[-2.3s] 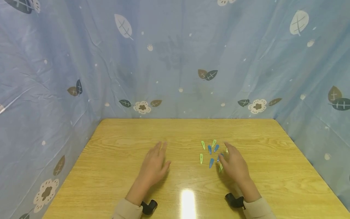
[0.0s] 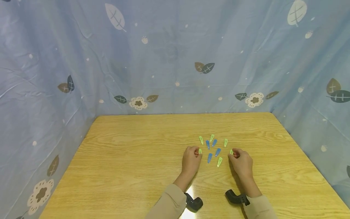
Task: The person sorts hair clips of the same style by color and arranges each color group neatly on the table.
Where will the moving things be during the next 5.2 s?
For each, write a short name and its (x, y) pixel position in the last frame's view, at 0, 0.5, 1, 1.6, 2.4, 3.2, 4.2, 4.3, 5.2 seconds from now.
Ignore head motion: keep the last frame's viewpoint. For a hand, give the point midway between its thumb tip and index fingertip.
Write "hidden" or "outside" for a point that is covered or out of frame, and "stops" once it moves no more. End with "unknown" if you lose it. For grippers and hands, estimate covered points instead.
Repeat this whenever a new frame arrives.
light green snap hair clip: (200, 152) (200, 151) (200, 150) (194, 146) (167, 141) stops
light green snap hair clip: (231, 153) (231, 153) (231, 153) (231, 153) (231, 153) (231, 153) (231, 153) (231, 153) (219, 151)
left hand: (201, 153) (201, 153) (201, 152) (195, 146) (168, 141) (165, 142) stops
right hand: (233, 154) (234, 154) (234, 154) (234, 154) (234, 154) (234, 154) (234, 154) (234, 154) (222, 151)

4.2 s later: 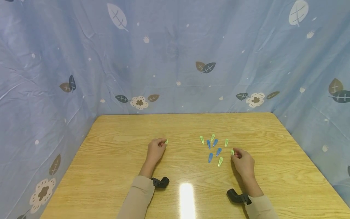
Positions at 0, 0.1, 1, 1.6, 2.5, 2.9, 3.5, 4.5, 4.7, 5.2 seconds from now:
light green snap hair clip: (232, 153) (232, 153) (220, 151) (198, 145) (173, 143) (171, 143) stops
right hand: (235, 154) (235, 154) (223, 150) (199, 145) (174, 143) (172, 142) (172, 143) (175, 143) (179, 143) (198, 148)

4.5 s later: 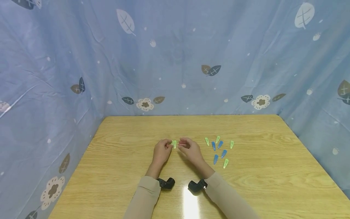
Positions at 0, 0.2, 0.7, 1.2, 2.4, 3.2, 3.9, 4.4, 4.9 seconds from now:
light green snap hair clip: (226, 164) (226, 164) (226, 164) (226, 164) (226, 162) (228, 161) (228, 159) (224, 155) (209, 151)
right hand: (180, 143) (184, 144) (203, 149) (223, 155) (228, 161) (230, 162) (230, 159) (226, 155) (211, 150)

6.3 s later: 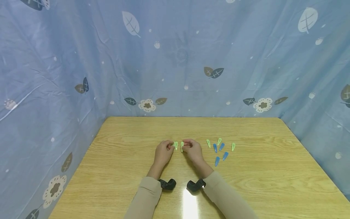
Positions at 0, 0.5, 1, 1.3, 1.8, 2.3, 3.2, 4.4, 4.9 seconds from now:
right hand: (183, 145) (181, 145) (181, 145) (181, 145) (180, 145) (184, 145) (221, 145) (238, 146) (237, 146)

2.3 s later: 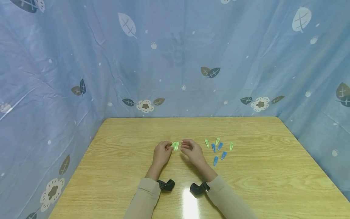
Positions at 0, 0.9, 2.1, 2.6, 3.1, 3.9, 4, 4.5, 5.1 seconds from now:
light green snap hair clip: (231, 146) hidden (231, 145) (232, 145) (233, 144) (227, 143) (226, 143) (215, 142) (193, 145)
right hand: (182, 145) (219, 144) (236, 145) (235, 145) (236, 144) (231, 142) (229, 142) (218, 141) (195, 144)

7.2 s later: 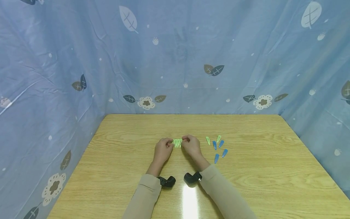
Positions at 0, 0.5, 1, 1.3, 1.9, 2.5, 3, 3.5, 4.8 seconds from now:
light green snap hair clip: (219, 139) (219, 139) (219, 139) (219, 139) (219, 139) (219, 139) (219, 139) (219, 137) (224, 134)
right hand: (183, 142) (183, 141) (185, 141) (193, 141) (217, 140) (225, 138) (223, 138) (221, 137) (227, 134)

